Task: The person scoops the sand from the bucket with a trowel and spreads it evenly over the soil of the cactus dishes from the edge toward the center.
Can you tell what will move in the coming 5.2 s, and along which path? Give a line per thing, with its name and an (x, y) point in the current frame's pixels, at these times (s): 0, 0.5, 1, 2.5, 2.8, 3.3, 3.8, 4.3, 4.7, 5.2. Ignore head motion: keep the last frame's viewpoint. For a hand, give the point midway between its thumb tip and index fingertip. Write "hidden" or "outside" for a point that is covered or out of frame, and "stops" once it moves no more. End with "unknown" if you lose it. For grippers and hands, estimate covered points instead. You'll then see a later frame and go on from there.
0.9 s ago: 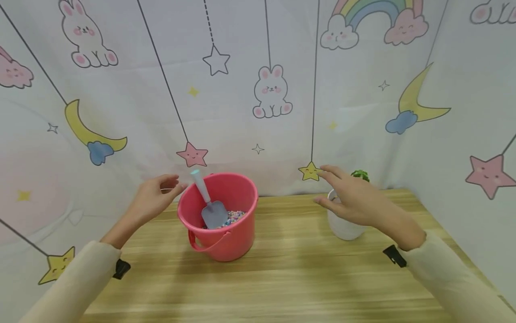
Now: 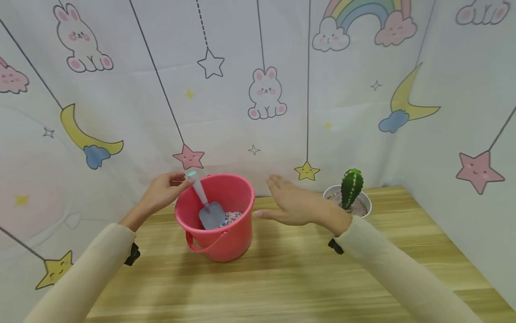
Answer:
light blue plastic trowel: (206, 204) (205, 204) (206, 204) (209, 204) (209, 197) (210, 186) (216, 183) (216, 186) (220, 193) (219, 195)
left hand: (187, 177) (190, 176) (195, 177) (205, 179) (205, 172) (207, 159) (214, 158) (215, 164) (220, 175) (219, 176)
right hand: (257, 195) (239, 199) (233, 201) unknown

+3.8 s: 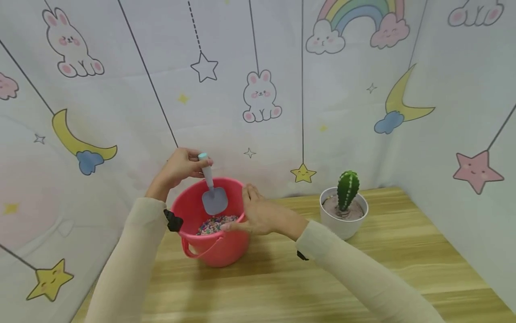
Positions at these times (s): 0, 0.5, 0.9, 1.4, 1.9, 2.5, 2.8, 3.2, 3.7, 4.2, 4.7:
light blue plastic trowel: (211, 187) (212, 190) (215, 196) (215, 198) (215, 201) (216, 200) (218, 203) (218, 204) (222, 206) stops
left hand: (209, 162) (211, 168) (216, 178) (215, 179) (215, 180) (216, 184) stops

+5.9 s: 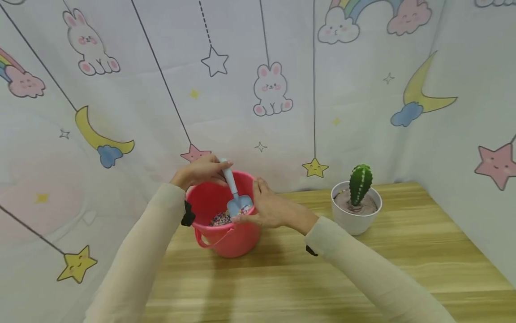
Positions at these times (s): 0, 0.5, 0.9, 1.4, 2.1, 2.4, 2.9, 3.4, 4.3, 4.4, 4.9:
light blue plastic trowel: (235, 192) (229, 194) (226, 192) (218, 187) (212, 185) (211, 184) (215, 183) (226, 178) (257, 172) (260, 170) (273, 166)
left hand: (228, 173) (219, 171) (209, 169) (195, 165) (185, 168) (184, 168) (186, 166) (197, 161) (226, 155) (229, 154) (243, 149)

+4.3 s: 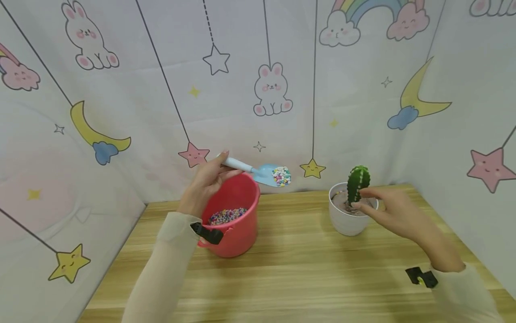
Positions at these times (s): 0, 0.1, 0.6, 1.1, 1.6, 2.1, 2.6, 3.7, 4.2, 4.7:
light blue plastic trowel: (256, 171) (260, 169) (272, 166) (290, 163) (300, 166) (307, 169) (312, 177) (317, 181) (317, 176) (322, 171)
left hand: (226, 154) (229, 153) (243, 149) (259, 147) (271, 149) (279, 153) (286, 160) (294, 160) (300, 156) (314, 155)
right hand: (350, 200) (355, 199) (361, 197) (361, 195) (357, 200) stops

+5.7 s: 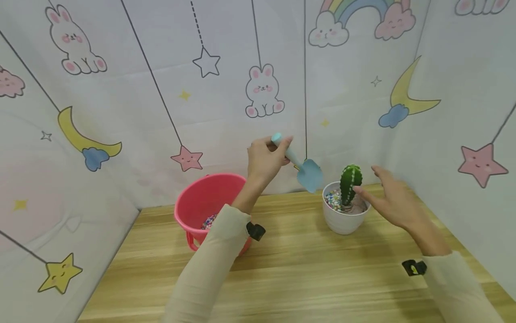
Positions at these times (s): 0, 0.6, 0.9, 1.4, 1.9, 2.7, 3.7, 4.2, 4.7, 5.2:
light blue plastic trowel: (299, 164) (260, 150) (240, 150) (214, 152) (204, 160) (205, 172) (219, 188) (222, 199) stops
left hand: (285, 143) (242, 127) (220, 127) (193, 127) (185, 138) (191, 148) (218, 170) (221, 179) (221, 181) (217, 183)
right hand: (357, 176) (326, 177) (308, 183) (287, 184) (269, 186) (234, 198) (230, 200) stops

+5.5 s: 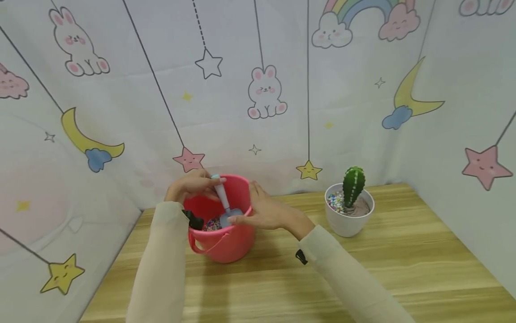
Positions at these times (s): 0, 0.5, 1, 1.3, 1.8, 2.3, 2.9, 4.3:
light blue plastic trowel: (227, 206) (228, 207) (228, 209) (228, 209) (226, 209) (226, 207) (225, 207) (219, 197)
left hand: (221, 186) (223, 185) (224, 187) (224, 186) (220, 184) (218, 182) (217, 181) (200, 175)

